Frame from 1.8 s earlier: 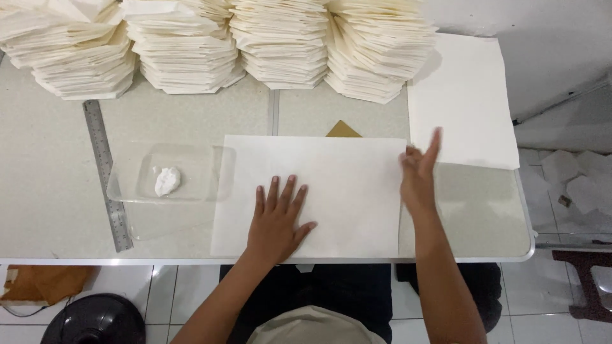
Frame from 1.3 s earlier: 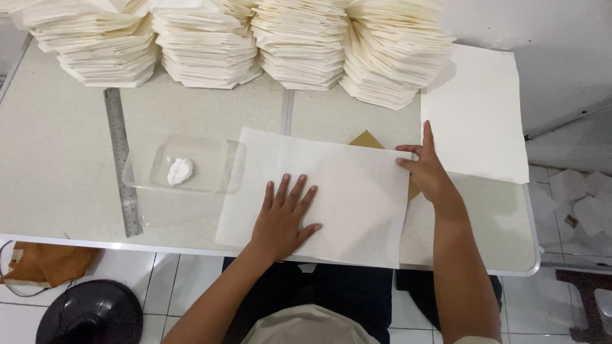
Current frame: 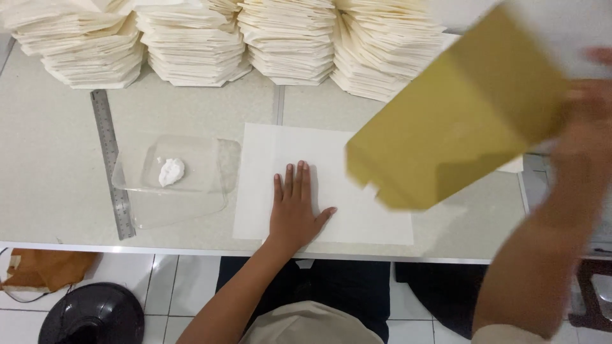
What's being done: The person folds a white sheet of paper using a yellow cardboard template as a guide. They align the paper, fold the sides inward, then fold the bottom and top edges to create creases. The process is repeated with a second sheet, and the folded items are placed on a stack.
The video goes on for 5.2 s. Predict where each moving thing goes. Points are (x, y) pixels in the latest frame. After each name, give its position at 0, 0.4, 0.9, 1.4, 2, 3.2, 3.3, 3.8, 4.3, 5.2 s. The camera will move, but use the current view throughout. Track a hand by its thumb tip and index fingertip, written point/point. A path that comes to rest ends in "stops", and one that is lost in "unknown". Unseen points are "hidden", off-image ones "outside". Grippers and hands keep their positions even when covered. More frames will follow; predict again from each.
yellow cardboard template: hidden (348, 162) (332, 146) (331, 157) (328, 157) (330, 136) (330, 138) (328, 139) (326, 140) (332, 143)
left hand: (336, 210)/(307, 167) (335, 230)/(314, 171) (333, 217)/(311, 171) (320, 226)/(310, 173) (304, 212)/(280, 161) (302, 212)/(285, 167) (300, 212)/(285, 167) (300, 213)/(290, 171) (300, 215)/(295, 173) (292, 200)/(290, 164)

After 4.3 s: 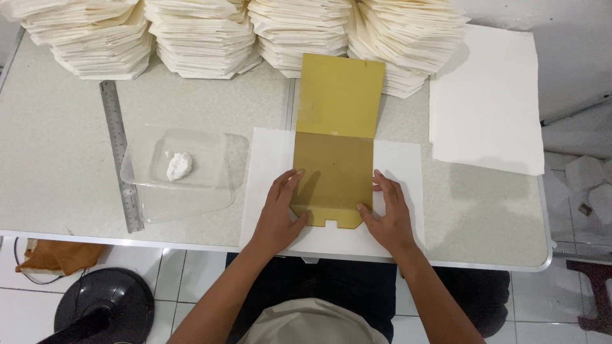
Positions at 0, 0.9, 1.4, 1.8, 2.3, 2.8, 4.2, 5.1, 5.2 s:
white sheet of paper: (335, 194) (335, 194) (334, 197) (341, 199) (349, 198) stops
yellow cardboard template: (335, 143) (335, 143) (334, 143) (334, 143) (341, 139) stops
left hand: (306, 214)/(302, 171) (298, 198)/(296, 162) (291, 162)/(269, 120) (287, 183)/(268, 153) (327, 198)/(330, 155) (329, 197)/(334, 159) (339, 194)/(341, 161) (338, 192)/(337, 164) (339, 193)/(338, 165)
right hand: (361, 205)/(375, 175) (360, 207)/(371, 175) (360, 205)/(370, 173) (360, 206)/(370, 174) (345, 229)/(363, 174) (345, 229)/(358, 180) stops

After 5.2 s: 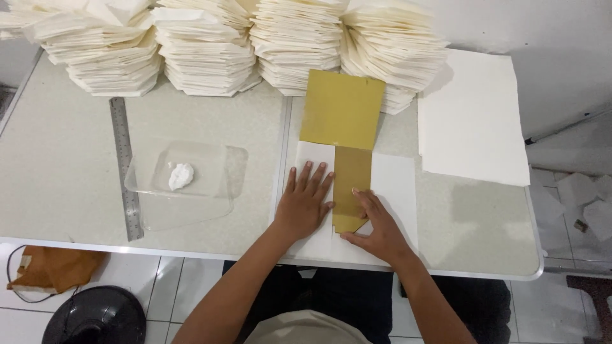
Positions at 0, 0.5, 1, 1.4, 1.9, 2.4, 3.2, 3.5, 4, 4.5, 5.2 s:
left hand: (334, 201)/(333, 175) (338, 205)/(341, 177) (337, 203)/(340, 175) (336, 205)/(341, 177) (336, 209)/(344, 181) (333, 219)/(317, 159) (313, 247)/(308, 176) (299, 261)/(303, 183) (348, 211)/(328, 171) stops
right hand: (342, 236)/(353, 188) (343, 236)/(350, 194) (342, 228)/(353, 187) (372, 179)/(397, 143) (367, 180)/(386, 144) (368, 185)/(381, 146) (322, 193)/(356, 150) (323, 192)/(355, 149) (328, 195)/(364, 147) (372, 202)/(418, 166) (164, 219)/(172, 174)

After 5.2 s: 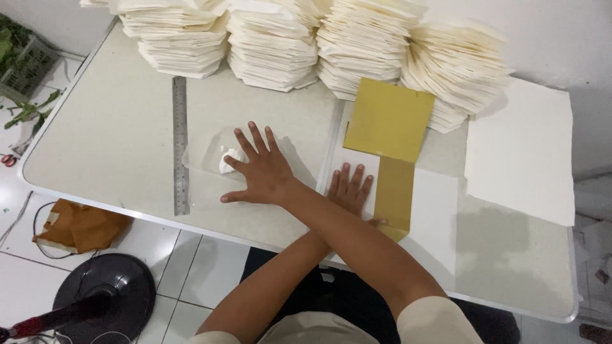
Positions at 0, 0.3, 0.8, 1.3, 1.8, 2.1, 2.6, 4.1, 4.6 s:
clear plastic container with white glue: (229, 160) (230, 154) (243, 158) stops
left hand: (384, 223)/(372, 176) (380, 221)/(369, 177) (367, 214)/(363, 175) (368, 206)/(359, 175) stops
right hand: (217, 202)/(226, 160) (221, 197)/(228, 154) (320, 191)/(333, 147) (355, 209)/(371, 176) (357, 213)/(373, 178) (354, 196)/(371, 164) (354, 215)/(370, 182) (357, 187)/(371, 159) (361, 214)/(370, 185)

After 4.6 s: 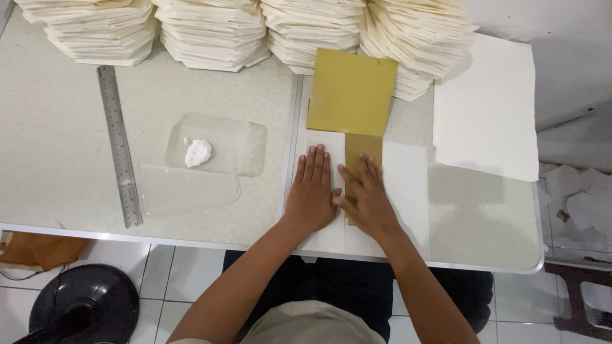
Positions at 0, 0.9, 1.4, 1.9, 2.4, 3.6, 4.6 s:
right hand: (333, 198)/(340, 166) (322, 265)/(338, 219) (241, 222)/(246, 159) (185, 202)/(191, 150) (339, 218)/(349, 187) (312, 289)/(339, 240) (312, 275)/(340, 229)

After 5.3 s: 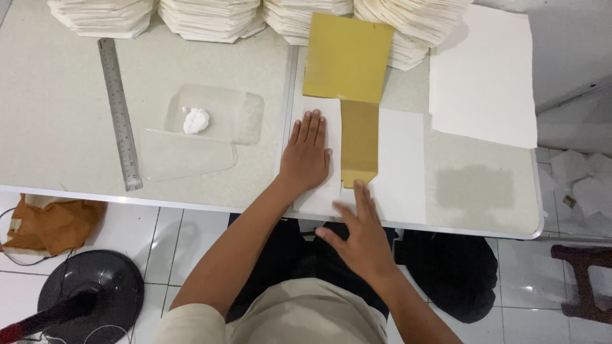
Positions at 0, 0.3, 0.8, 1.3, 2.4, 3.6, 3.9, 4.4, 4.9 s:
white sheet of paper: (349, 160) (349, 160) (349, 161) (343, 158) stops
left hand: (328, 149)/(323, 120) (328, 149)/(323, 119) (328, 149)/(323, 121) (327, 148)/(322, 120) (328, 148)/(323, 120) (336, 153)/(329, 123) (336, 160)/(328, 121) (338, 187)/(325, 119) (337, 155)/(328, 122)
right hand: (314, 231)/(334, 200) (307, 231)/(334, 188) (390, 182)/(444, 151) (388, 155)/(415, 109) (339, 157)/(342, 123) (338, 164)/(344, 124) (338, 158)/(364, 107) (331, 104)/(381, 61) (331, 152)/(365, 103)

